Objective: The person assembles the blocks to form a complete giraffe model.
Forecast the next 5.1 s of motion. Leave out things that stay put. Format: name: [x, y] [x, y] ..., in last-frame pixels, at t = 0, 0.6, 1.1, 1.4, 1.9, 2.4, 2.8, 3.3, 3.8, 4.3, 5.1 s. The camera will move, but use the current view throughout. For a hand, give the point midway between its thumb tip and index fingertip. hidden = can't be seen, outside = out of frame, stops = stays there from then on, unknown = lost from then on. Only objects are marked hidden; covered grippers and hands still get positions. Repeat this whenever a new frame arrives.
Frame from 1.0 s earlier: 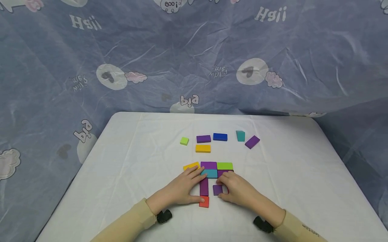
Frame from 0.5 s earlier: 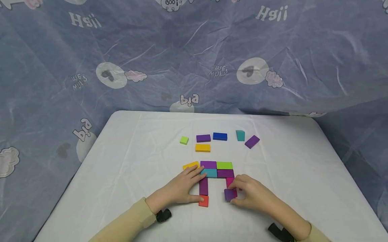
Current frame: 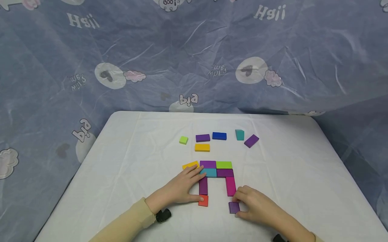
purple rectangular block: [252, 141] [252, 141] [252, 141] [252, 141] [252, 141] [252, 141] [252, 141] [252, 141] [252, 140] [252, 140] [242, 156]
right hand: [239, 209] [239, 204] [238, 194] [235, 178] [232, 183] [232, 184] [232, 183] [236, 167] [255, 141] [255, 142] [246, 157]

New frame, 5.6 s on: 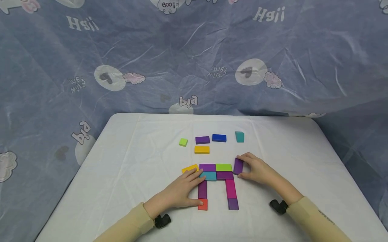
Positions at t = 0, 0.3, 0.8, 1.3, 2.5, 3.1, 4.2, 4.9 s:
blue rectangular block: [219, 138] [219, 138] [219, 138] [219, 138] [219, 138] [219, 138] [237, 147] [234, 148]
right hand: [242, 167] [241, 167] [241, 167] [241, 168] [231, 136] [226, 138] [244, 149] [240, 145]

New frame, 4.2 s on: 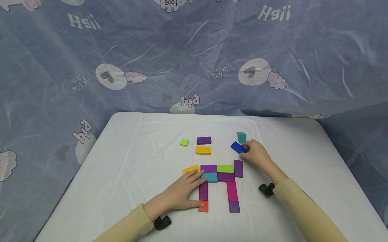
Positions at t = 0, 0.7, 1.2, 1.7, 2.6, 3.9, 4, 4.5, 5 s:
right hand: [246, 150] [242, 146] [243, 148] [243, 151] [243, 163] [244, 167] [244, 167] [233, 145] [217, 136]

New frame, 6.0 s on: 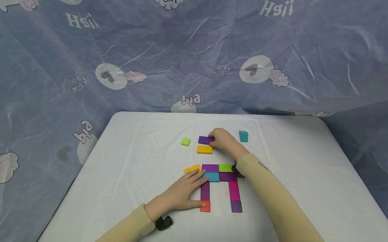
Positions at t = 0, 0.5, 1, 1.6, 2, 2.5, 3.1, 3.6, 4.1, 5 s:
purple rectangular block: [206, 141] [225, 134] [241, 135] [239, 136] [240, 138] stops
teal wedge block: [244, 136] [245, 133] [247, 130] [250, 130] stops
right hand: [213, 140] [233, 136] [248, 136] [244, 133] [245, 134] [245, 137] [245, 137] [245, 135] [226, 138] [213, 151]

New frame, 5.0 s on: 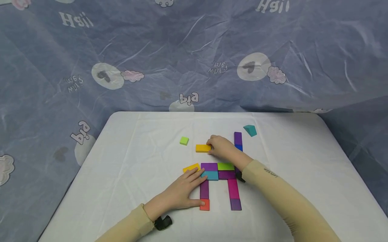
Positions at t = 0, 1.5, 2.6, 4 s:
yellow rectangular block: [203, 149] [239, 122] [238, 126] [237, 128]
right hand: [211, 149] [246, 127] [248, 127] [243, 126]

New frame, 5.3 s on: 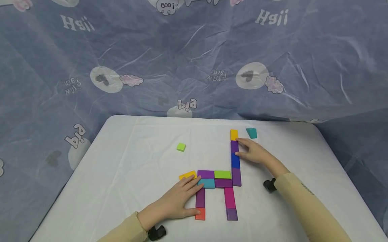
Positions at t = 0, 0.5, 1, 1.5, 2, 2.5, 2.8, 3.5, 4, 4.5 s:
right hand: [241, 146] [241, 160] [233, 191] [233, 197] unknown

